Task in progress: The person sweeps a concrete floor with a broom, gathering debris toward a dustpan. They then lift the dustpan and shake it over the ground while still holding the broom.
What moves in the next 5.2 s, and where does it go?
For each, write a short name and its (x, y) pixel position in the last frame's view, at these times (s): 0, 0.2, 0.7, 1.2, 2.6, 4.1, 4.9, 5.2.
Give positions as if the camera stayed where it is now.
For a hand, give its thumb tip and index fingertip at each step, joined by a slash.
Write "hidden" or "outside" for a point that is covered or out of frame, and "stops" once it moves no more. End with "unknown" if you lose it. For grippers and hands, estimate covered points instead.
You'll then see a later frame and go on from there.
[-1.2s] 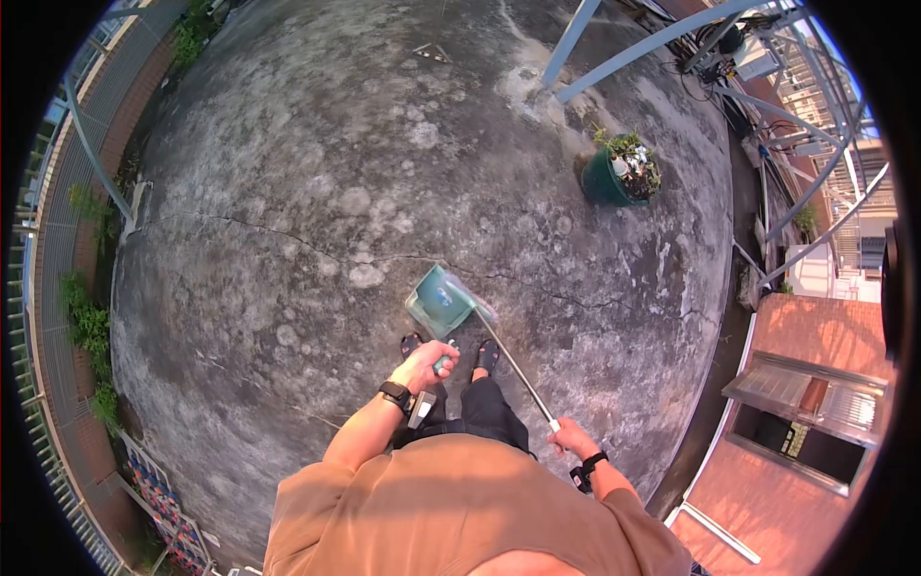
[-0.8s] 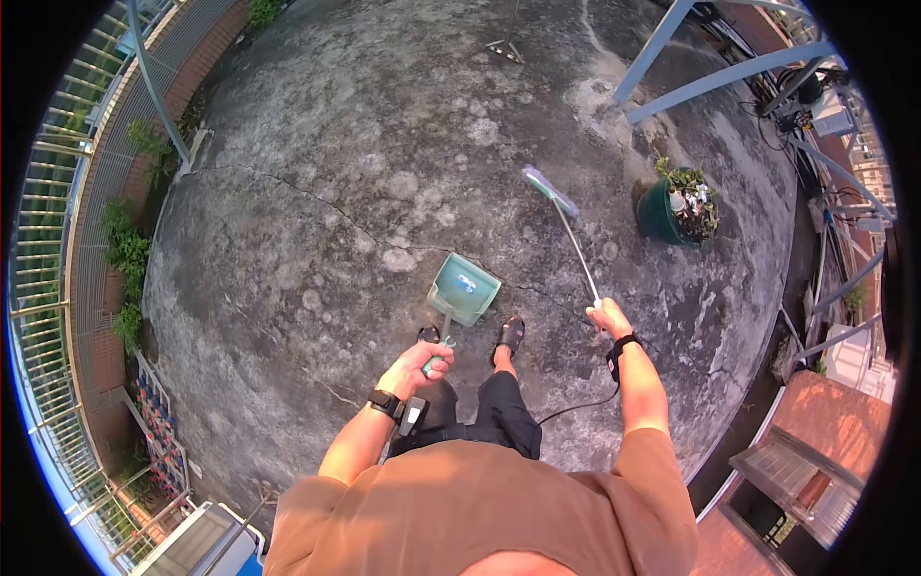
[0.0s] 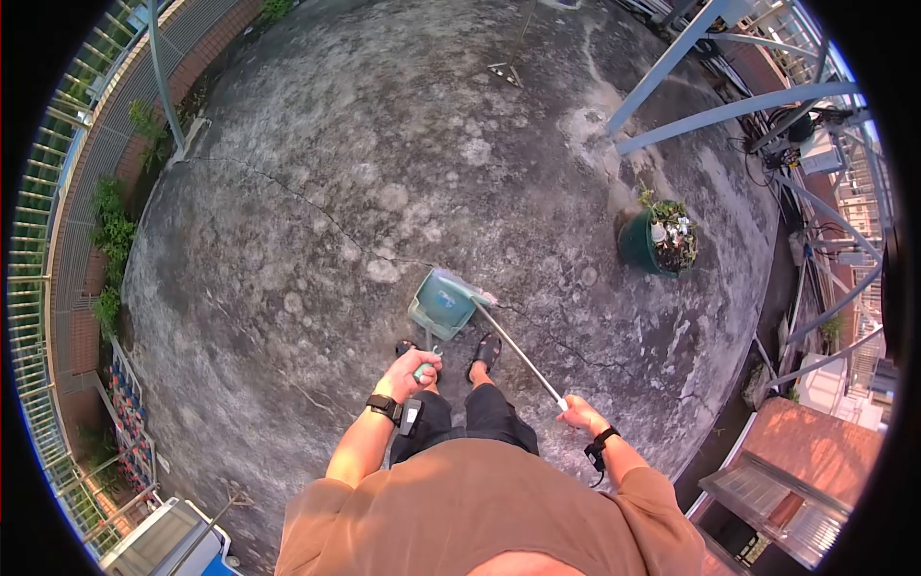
green long-handled dustpan: (442, 307) (433, 303) (422, 298) (386, 312) (357, 290) (305, 275) (284, 285) (280, 296)
broom with metal handle: (508, 340) (514, 268) (501, 291) (477, 332) (426, 236) (343, 152) (352, 248) (323, 192)
left hand: (437, 358)/(435, 361) (438, 358)/(435, 359) (439, 358)/(436, 359) (417, 346)/(414, 348) (382, 335)/(384, 338) (327, 319)/(334, 321) (316, 307)/(316, 310) (316, 315)/(314, 318)
right hand: (560, 416)/(564, 410) (563, 350)/(568, 346) (540, 375)/(544, 372) (542, 413)/(546, 406) (514, 283)/(520, 276) (405, 174)/(409, 172) (439, 263)/(441, 255) (387, 223)/(394, 220)

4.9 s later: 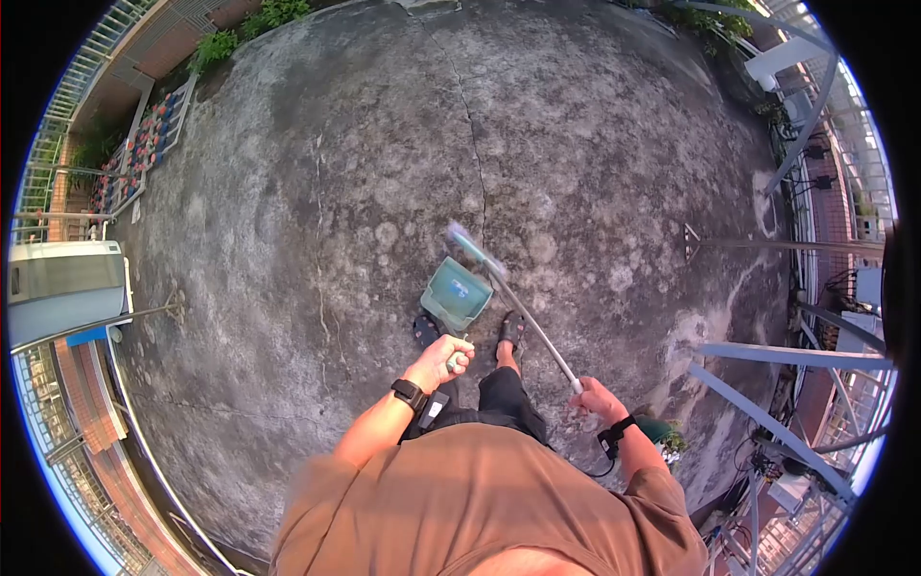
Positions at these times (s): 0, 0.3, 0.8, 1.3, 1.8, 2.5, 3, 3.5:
green long-handled dustpan: (456, 295) (442, 296) (436, 304) (445, 303) (414, 311) (422, 244) (428, 230) (382, 237)
broom with metal handle: (522, 311) (542, 237) (495, 338) (536, 248) (485, 336) (515, 160) (494, 269) (493, 200)
left hand: (470, 347)/(467, 349) (462, 350)/(458, 350) (446, 360)/(441, 362) (442, 365)/(443, 364) (439, 350)/(436, 352) (422, 298)/(424, 306) (407, 277)/(407, 285) (415, 274)/(414, 279)
right hand: (573, 400)/(577, 394) (563, 324)/(569, 326) (550, 423)/(554, 420) (563, 330)/(566, 334) (541, 415)/(547, 414) (548, 229)/(550, 232) (573, 330)/(576, 328) (534, 284)/(537, 288)

